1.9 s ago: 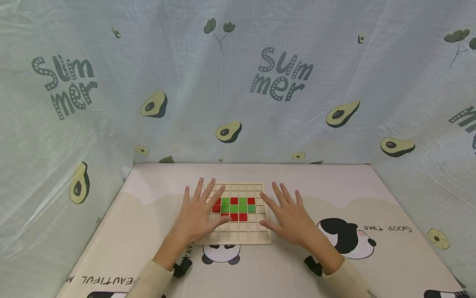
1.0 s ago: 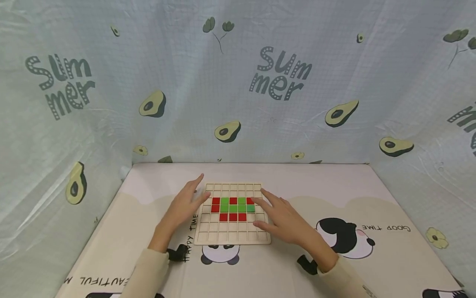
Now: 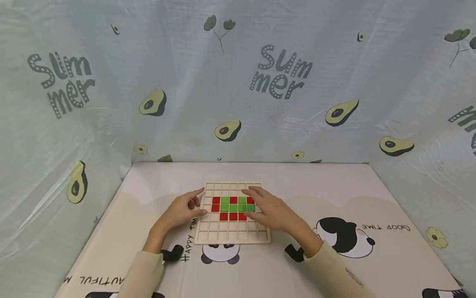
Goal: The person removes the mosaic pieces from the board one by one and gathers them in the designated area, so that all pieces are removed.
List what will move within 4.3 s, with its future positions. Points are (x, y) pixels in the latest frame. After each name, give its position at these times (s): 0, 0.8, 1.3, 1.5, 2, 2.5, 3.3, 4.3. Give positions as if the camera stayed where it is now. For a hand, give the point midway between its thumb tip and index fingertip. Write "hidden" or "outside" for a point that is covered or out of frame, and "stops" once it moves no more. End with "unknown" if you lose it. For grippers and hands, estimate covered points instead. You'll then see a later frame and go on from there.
right hand: (240, 202) (229, 194) (219, 192) (218, 193) (213, 197) stops

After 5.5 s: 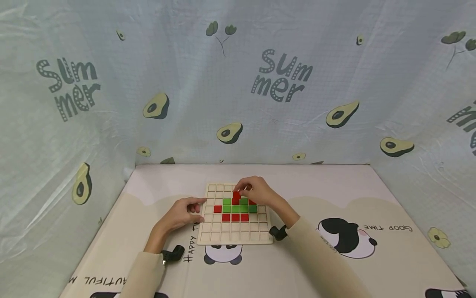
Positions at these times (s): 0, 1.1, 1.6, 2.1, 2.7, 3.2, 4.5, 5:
red square mosaic tile: (237, 195) (264, 190) (273, 188) (280, 188) stops
right hand: (234, 192) (261, 188) (271, 186) (278, 186) (282, 188) stops

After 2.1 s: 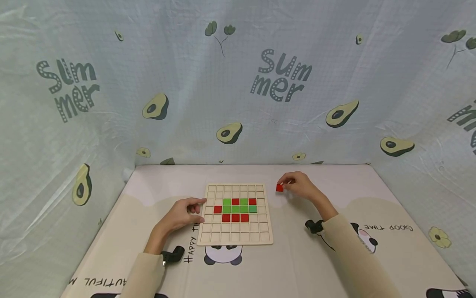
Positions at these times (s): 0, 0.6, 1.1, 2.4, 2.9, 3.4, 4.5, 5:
right hand: (278, 186) (282, 188) (280, 191) (280, 190) (280, 190) (280, 190) (261, 191) (238, 196)

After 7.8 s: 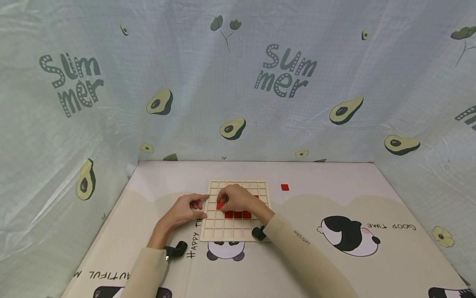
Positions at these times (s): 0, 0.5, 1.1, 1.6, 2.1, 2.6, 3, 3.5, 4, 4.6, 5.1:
red square mosaic tile: (220, 206) (220, 205) (220, 205) (220, 205) (230, 198) (254, 193) (274, 188) (293, 186) stops
right hand: (216, 207) (216, 207) (217, 204) (217, 202) (226, 194) (251, 189) (271, 185) (291, 182) (297, 183) stops

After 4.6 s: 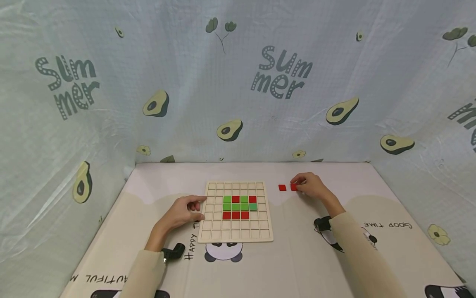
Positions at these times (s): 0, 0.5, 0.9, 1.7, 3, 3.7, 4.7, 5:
right hand: (292, 185) (291, 186) (292, 186) (292, 187) (291, 186) (265, 185) (227, 190) (224, 191)

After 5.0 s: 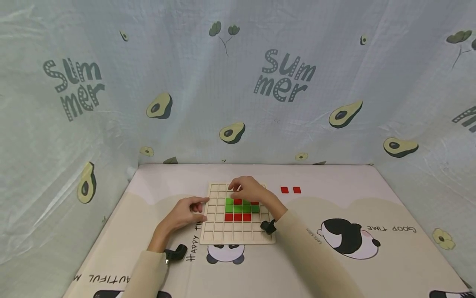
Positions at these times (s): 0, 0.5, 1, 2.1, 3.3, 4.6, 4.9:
green square mosaic tile: (230, 201) (230, 201) (228, 202) (229, 202) (237, 197) (286, 189) (298, 188)
right hand: (226, 193) (223, 195) (227, 200) (226, 202) (233, 199) (284, 191) (296, 189)

